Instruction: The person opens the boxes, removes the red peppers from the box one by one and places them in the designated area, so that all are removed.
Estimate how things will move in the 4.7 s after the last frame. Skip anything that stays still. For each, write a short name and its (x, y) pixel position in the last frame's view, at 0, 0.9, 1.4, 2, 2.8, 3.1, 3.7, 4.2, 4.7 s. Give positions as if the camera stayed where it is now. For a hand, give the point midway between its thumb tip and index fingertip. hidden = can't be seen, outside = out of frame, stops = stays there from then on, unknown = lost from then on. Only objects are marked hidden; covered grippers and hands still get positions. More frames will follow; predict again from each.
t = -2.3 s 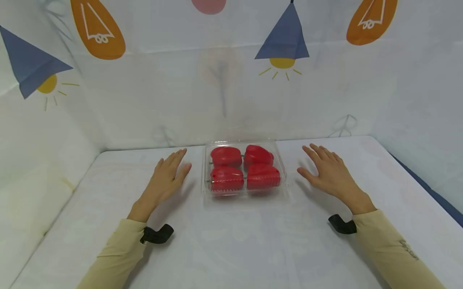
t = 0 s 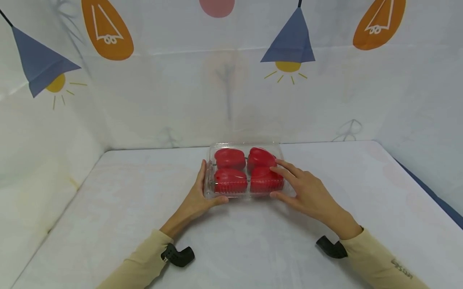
clear plastic clamshell box lid: (247, 167) (246, 166) (246, 166) (247, 166) (247, 166) (248, 165) (249, 158) (250, 142) (250, 129)
right hand: (274, 185) (276, 186) (277, 185) (279, 184) (280, 184) (282, 182) (287, 168) (294, 143) (290, 134)

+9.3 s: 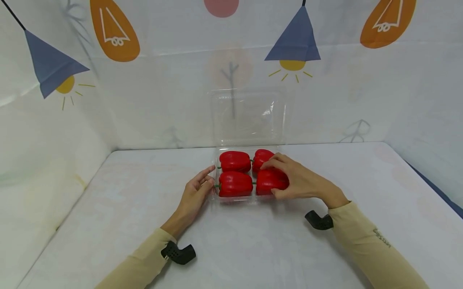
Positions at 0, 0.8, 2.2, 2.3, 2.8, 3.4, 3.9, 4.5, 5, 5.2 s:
red bell pepper: (272, 182) (273, 181) (277, 176) (277, 176) (279, 168) (282, 159) (286, 153) (296, 145) (303, 145) (304, 146)
right hand: (269, 184) (270, 179) (276, 170) (277, 169) (283, 159) (290, 150) (297, 143) (307, 136) (315, 136) (317, 138)

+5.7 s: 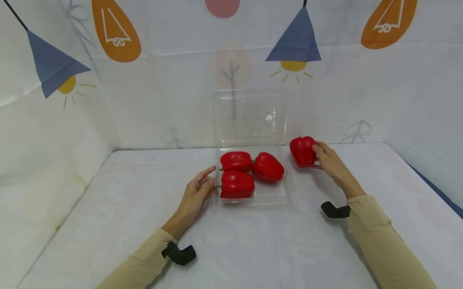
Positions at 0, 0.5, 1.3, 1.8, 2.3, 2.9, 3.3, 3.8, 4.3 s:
right hand: (317, 143) (319, 146) (320, 142) (320, 142) (321, 141) (321, 141) (320, 140) (313, 136) (303, 140)

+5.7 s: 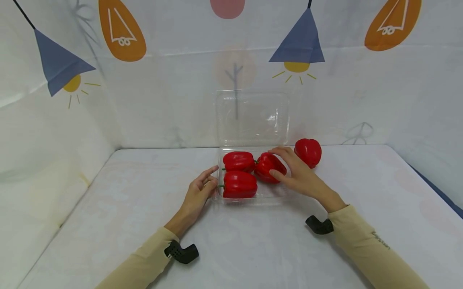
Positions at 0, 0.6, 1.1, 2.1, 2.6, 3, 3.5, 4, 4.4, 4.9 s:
red bell pepper: (271, 167) (270, 167) (270, 168) (271, 166) (272, 164) (274, 161) (278, 156) (283, 151) (286, 149) (291, 146)
right hand: (272, 166) (269, 171) (269, 171) (272, 168) (272, 166) (274, 162) (281, 156) (289, 149) (294, 145) (299, 141)

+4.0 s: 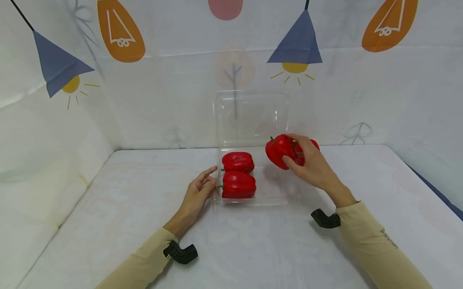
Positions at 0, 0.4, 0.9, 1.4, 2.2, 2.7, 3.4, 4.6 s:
red bell pepper: (281, 152) (285, 149) (289, 146) (298, 141) (313, 140) (322, 140) (331, 138) (332, 147)
right hand: (288, 149) (293, 146) (297, 142) (308, 135) (328, 131) (338, 131) (348, 130) (348, 138)

